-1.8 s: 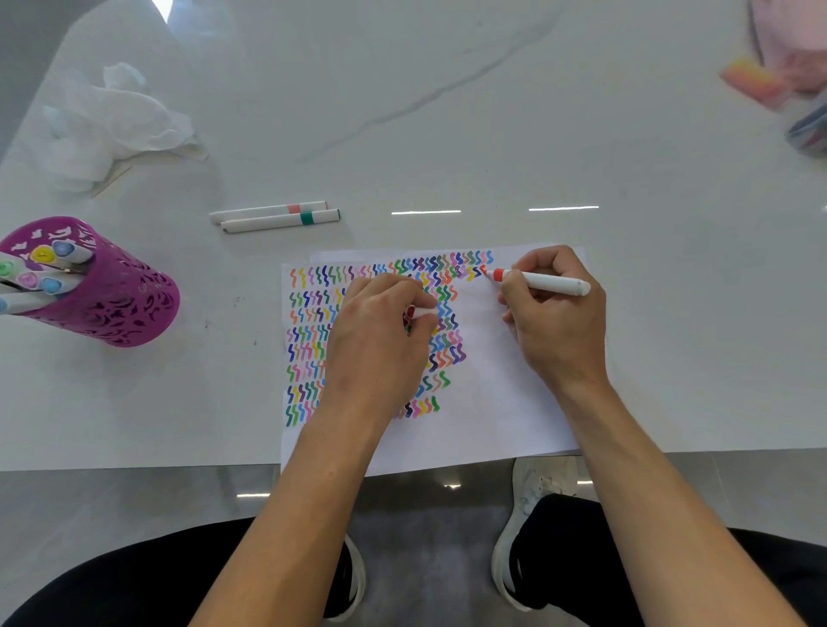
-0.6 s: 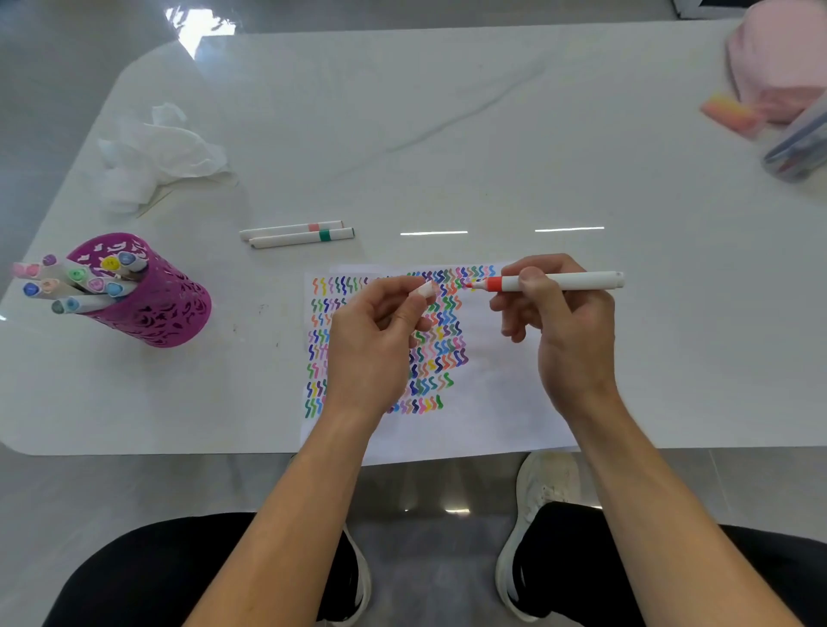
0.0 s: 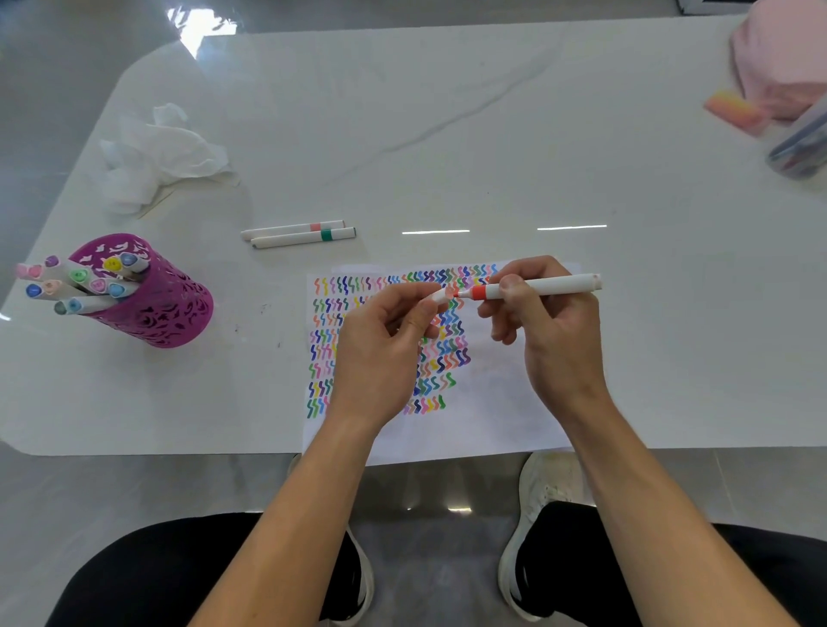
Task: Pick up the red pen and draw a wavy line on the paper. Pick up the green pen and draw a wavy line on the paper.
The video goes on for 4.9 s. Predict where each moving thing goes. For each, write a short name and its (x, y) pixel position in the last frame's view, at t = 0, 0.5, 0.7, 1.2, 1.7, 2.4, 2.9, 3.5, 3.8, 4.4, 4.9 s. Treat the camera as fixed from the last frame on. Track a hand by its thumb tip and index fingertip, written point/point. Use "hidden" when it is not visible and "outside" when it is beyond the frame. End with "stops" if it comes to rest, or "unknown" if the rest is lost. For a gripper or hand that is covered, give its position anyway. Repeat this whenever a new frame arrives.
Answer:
white marker with red band: (535, 287) (510, 289) (506, 291) (496, 296) (359, 272) (107, 227) (140, 241) stops
white marker with green band: (304, 238) (304, 238) (304, 238) (304, 238) (304, 238) (304, 238) (304, 238) (304, 238) (304, 238) (318, 238) (405, 259)
red marker's cap: (439, 296) (443, 303) (440, 307) (431, 309) (319, 252) (106, 218) (142, 232) stops
green marker's cap: (344, 233) (344, 233) (344, 233) (344, 233) (344, 233) (344, 233) (344, 233) (344, 233) (344, 233) (344, 231) (422, 233)
left hand: (435, 295)/(441, 281) (428, 297)/(446, 290) (427, 298)/(444, 294) (418, 299)/(433, 301) (331, 241)/(319, 236) (103, 227)/(75, 177) (135, 241)/(97, 199) (313, 260)/(317, 237) (308, 252)/(316, 225) (320, 240)/(324, 231) (405, 256)/(412, 216)
right hand: (507, 274)/(496, 279) (487, 284)/(489, 291) (481, 288)/(482, 295) (467, 295)/(462, 299) (489, 286)/(492, 281) (500, 296)/(497, 298) (500, 295)/(497, 295) (505, 294)/(503, 295) (506, 291)/(504, 290) (503, 299)/(502, 296) (465, 304)/(474, 292)

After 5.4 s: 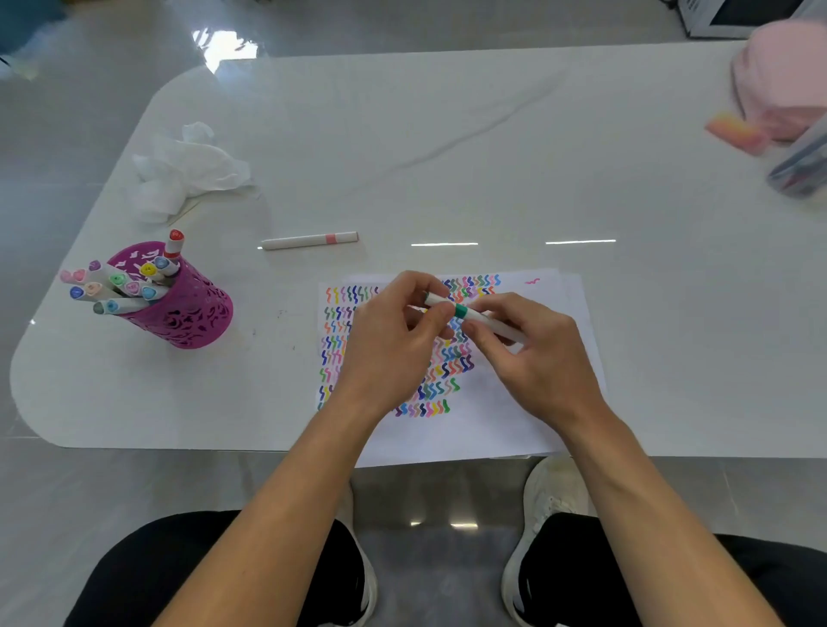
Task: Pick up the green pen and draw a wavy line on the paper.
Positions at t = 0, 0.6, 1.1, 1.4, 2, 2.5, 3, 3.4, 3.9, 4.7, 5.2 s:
white marker with green band: (478, 319) (489, 333) (507, 340) (521, 293) (528, 308) (518, 312) (523, 314) (528, 303) (527, 285) (503, 296) (496, 302)
green marker's cap: (439, 303) (455, 323) (449, 318) (430, 305) (435, 326) (435, 325) (433, 325) (434, 319) (422, 298) (443, 311) (434, 315)
left hand: (445, 304)/(447, 295) (456, 321)/(465, 315) (453, 313)/(463, 308) (437, 306)/(441, 292) (435, 328)/(440, 317) (436, 324)/(442, 312) (434, 319)/(438, 315) (437, 316)/(438, 306) (418, 295)/(429, 283) (433, 312)/(447, 297) (432, 312)/(444, 300)
right hand: (466, 325)/(470, 308) (466, 333)/(475, 333) (467, 329)/(500, 351) (524, 294)/(518, 279) (506, 297)/(509, 289) (493, 302)/(500, 307) (496, 304)/(503, 312) (504, 295)/(512, 286) (518, 280)/(501, 280) (497, 290)/(485, 292) (485, 295)/(469, 297)

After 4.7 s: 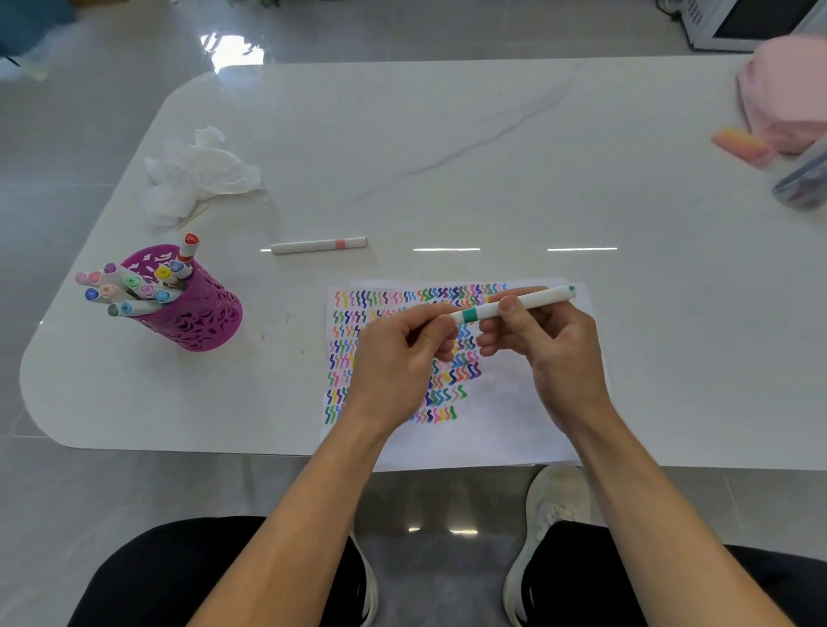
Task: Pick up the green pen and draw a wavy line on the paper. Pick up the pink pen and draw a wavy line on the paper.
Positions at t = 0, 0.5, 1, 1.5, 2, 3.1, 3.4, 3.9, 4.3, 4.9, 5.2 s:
white marker with green band: (513, 304) (507, 310) (386, 264) (129, 228) (154, 249) (166, 265) stops
white marker with pink band: (319, 246) (319, 246) (319, 246) (319, 246) (319, 246) (319, 246) (319, 246) (326, 272) (379, 254) (475, 328) (495, 340)
green marker's cap: (454, 318) (445, 321) (342, 272) (110, 226) (150, 242) (164, 261) stops
pink marker's cap: (357, 242) (357, 242) (357, 242) (357, 242) (357, 242) (357, 242) (357, 242) (353, 270) (397, 240) (468, 310) (460, 326)
left hand: (443, 319)/(458, 305) (443, 319)/(455, 307) (347, 267)/(353, 259) (107, 224)/(88, 194) (145, 248)/(120, 206) (318, 283)/(329, 258) (331, 268)/(331, 231) (332, 267)/(332, 261) (379, 249)/(380, 240) (465, 311)/(470, 301) (467, 323)/(471, 328)
right hand: (508, 298)/(495, 300) (496, 303)/(480, 305) (495, 306)/(491, 310) (487, 315)/(483, 320) (485, 316)/(481, 320) (500, 313)/(493, 316) (501, 317)/(496, 318) (498, 320)/(496, 321) (495, 319)/(493, 318) (471, 335)/(462, 326) (479, 340)/(475, 337)

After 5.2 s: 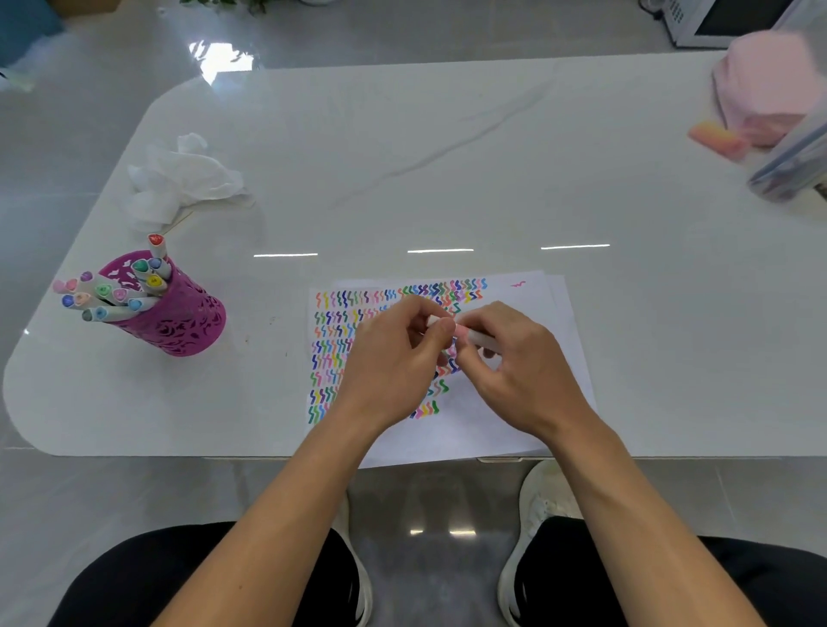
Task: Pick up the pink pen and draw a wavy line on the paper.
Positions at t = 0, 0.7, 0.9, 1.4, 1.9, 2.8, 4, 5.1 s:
white marker with pink band: (474, 336) (498, 334) (502, 303) (512, 303) (513, 306) (510, 308) (514, 309) (489, 309)
pink marker's cap: (439, 323) (427, 317) (420, 319) (425, 337) (423, 336) (420, 334) (436, 318) (429, 320)
left hand: (445, 320)/(450, 325) (430, 315)/(439, 316) (431, 316)/(434, 312) (430, 334)/(427, 322) (426, 332)/(427, 325) (421, 328)/(425, 328) (423, 317)/(438, 309) (434, 315)/(445, 310)
right hand: (459, 337)/(455, 334) (467, 318)/(478, 317) (503, 307)/(494, 299) (489, 298)/(474, 306) (482, 300)/(488, 300) (478, 304)/(480, 309) (478, 307)/(474, 302) (483, 293)/(461, 311)

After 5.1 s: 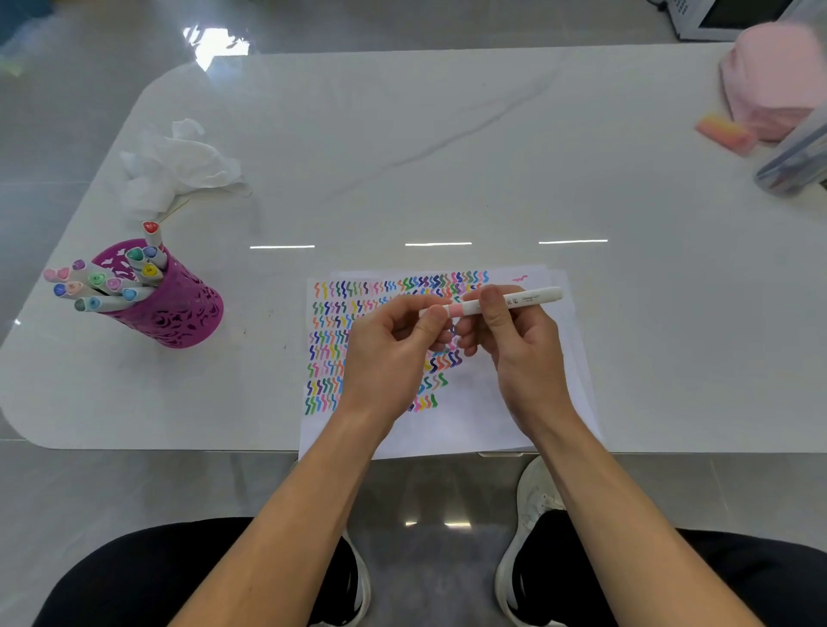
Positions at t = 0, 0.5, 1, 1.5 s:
white marker with pink band: (495, 303) (323, 250) (38, 210) (86, 244)
pink marker's cap: (433, 313) (294, 236) outside (81, 230)
left hand: (438, 308)/(449, 302) (305, 235)/(299, 214) outside (78, 236)/(61, 197)
right hand: (488, 285)/(465, 304) (481, 303)/(478, 308) (458, 319)/(462, 318) (460, 321)/(463, 316)

